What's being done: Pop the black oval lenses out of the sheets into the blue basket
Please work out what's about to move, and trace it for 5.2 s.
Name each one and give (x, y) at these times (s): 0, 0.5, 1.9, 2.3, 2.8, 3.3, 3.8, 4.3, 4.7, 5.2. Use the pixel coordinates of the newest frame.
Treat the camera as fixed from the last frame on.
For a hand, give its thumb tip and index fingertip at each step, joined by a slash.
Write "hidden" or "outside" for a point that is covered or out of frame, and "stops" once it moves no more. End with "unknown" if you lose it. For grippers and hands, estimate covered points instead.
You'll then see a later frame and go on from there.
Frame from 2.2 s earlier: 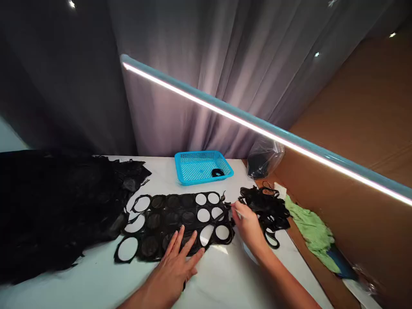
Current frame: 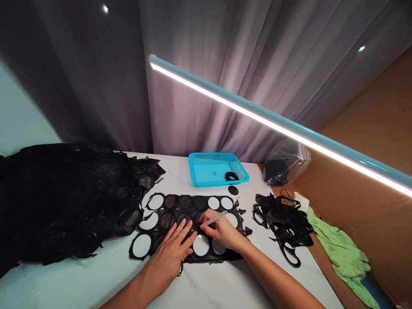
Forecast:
slim white hand tool: (214, 219) (208, 232) (209, 205) (260, 190) (207, 201) (195, 199) (214, 192) (196, 218) (195, 219) (201, 219)
black oval disc: (200, 203) (200, 203) (198, 202) (244, 188) hidden hidden hidden hidden hidden hidden
left hand: (186, 244)/(199, 232) (186, 246)/(200, 233) (191, 223)/(199, 211) (189, 223)/(198, 211) (176, 225)/(180, 212) (176, 228)/(181, 213) (177, 228)/(181, 215) (171, 253)/(181, 237) stops
right hand: (202, 226)/(204, 229) (204, 222)/(204, 227) (199, 208)/(199, 212) (250, 188)/(247, 190) (195, 202)/(197, 208) (184, 207)/(187, 209) (209, 186)/(206, 190) (183, 226)/(184, 231) (183, 227)/(184, 231) (196, 212)/(193, 216)

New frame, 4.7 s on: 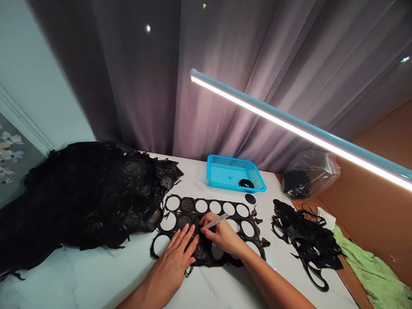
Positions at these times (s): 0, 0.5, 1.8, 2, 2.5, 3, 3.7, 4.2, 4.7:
slim white hand tool: (216, 221) (221, 222) (217, 252) (210, 289) (217, 234) (198, 248) (194, 268) (201, 221) (198, 223)
left hand: (191, 253)/(201, 237) (193, 253)/(201, 237) (190, 283)/(200, 264) (188, 282)/(199, 264) (182, 295)/(198, 276) (172, 286)/(180, 264) (173, 284)/(181, 264) (176, 252)/(184, 239) (173, 252)/(185, 236)
right hand: (203, 228)/(205, 232) (216, 215)/(213, 219) (203, 259)/(205, 264) (201, 265)/(197, 265) (206, 228)/(202, 231) (183, 259)/(187, 264) (186, 254)/(183, 253) (194, 220)/(190, 224) (186, 232)/(187, 234)

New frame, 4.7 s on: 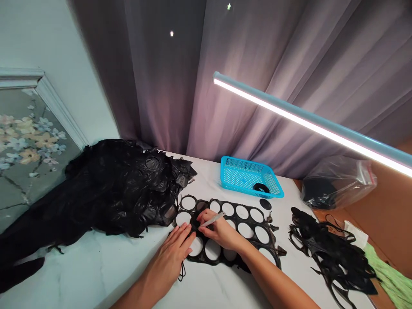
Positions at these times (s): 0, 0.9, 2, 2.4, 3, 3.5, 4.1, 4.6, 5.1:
black rubber sheet with round holes: (225, 232) (222, 232) (225, 230) (225, 230) (221, 225) (218, 223) stops
slim white hand tool: (212, 221) (223, 188) (214, 202) (211, 212) (354, 225) (289, 222) (274, 215) (325, 216) (294, 237)
black oval disc: (198, 222) (216, 185) hidden hidden hidden hidden hidden hidden hidden
left hand: (187, 246)/(199, 232) (192, 232)/(199, 230) (194, 224)/(202, 216) (194, 224)/(201, 216) (189, 211)/(193, 202) (255, 236)/(261, 227) (257, 239)/(261, 227) (257, 236)/(257, 233) (259, 263)/(268, 251)
right hand: (200, 228)/(201, 231) (220, 185)/(217, 189) (204, 209)/(206, 212) (203, 212)/(200, 214) (318, 210)/(315, 216) (271, 217)/(275, 221) (261, 215)/(262, 218) (309, 207)/(308, 211) (275, 234)/(279, 240)

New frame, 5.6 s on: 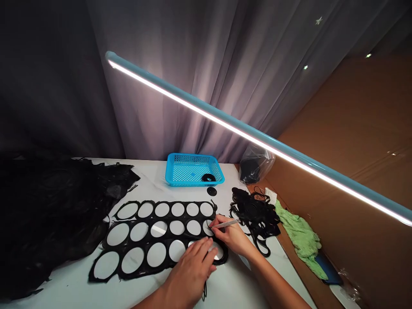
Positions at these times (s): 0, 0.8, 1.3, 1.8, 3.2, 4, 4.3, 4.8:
slim white hand tool: (225, 224) (219, 253) (269, 209) (254, 234) (240, 221) (213, 255) (207, 290) (225, 208)
left hand: (211, 262)/(218, 250) (209, 263)/(213, 251) (210, 211)/(213, 217) (208, 230)/(213, 227) (194, 280)/(203, 262) (180, 281)/(193, 263) (180, 282)/(194, 263) (187, 270)/(198, 253)
right hand: (214, 230)/(215, 233) (210, 241)/(206, 241) (249, 203)/(254, 209) (234, 234)/(238, 240) (222, 222)/(226, 228) (198, 256)/(203, 263) (196, 266)/(193, 270) (211, 211)/(215, 216)

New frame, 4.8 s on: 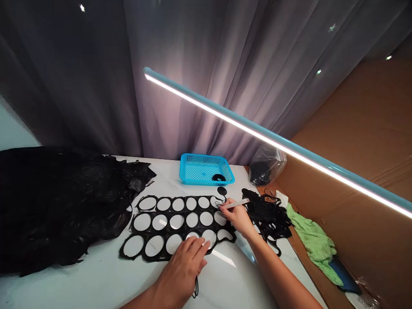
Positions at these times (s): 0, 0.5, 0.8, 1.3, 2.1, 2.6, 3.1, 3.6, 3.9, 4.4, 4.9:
slim white hand tool: (236, 204) (222, 220) (221, 222) (218, 225) (217, 200) (216, 203) (210, 220) (259, 193) (226, 192) (203, 204) (201, 207)
left hand: (200, 257)/(210, 243) (197, 246)/(207, 233) (197, 245)/(208, 233) (196, 245)/(208, 233) (199, 225)/(205, 214) (196, 225)/(205, 215) (196, 225)/(204, 214) (195, 222)/(203, 214) (187, 220)/(191, 212) (185, 224)/(190, 214) (186, 225)/(190, 214)
right hand: (222, 207)/(226, 211) (209, 224)/(214, 228) (208, 224)/(213, 229) (213, 216)/(215, 218) (206, 205)/(211, 206) (206, 208)/(209, 210) (205, 213)/(205, 216) (242, 190)/(248, 195) (211, 193)/(216, 196) (192, 209)/(195, 212) (192, 210)/(194, 215)

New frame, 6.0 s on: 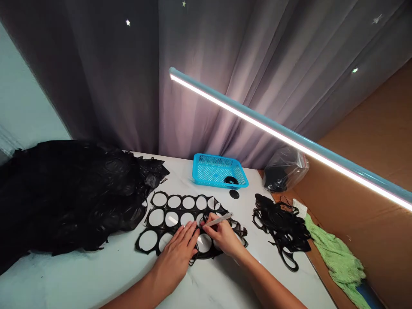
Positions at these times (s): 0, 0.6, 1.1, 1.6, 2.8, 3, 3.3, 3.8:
slim white hand tool: (219, 220) (214, 245) (244, 206) (223, 244) (227, 214) (212, 230) (201, 250) (204, 253)
left hand: (194, 246)/(203, 232) (192, 246)/(202, 232) (194, 250)/(203, 236) (194, 273)/(202, 256) (182, 281)/(190, 260) (176, 283)/(184, 261) stops
right hand: (204, 226)/(211, 230) (202, 235)/(202, 240) (228, 205)/(233, 212) (206, 252)/(213, 257) (212, 218)/(218, 223) (194, 240)/(202, 240) (186, 258)/(192, 262) (188, 257)/(192, 264)

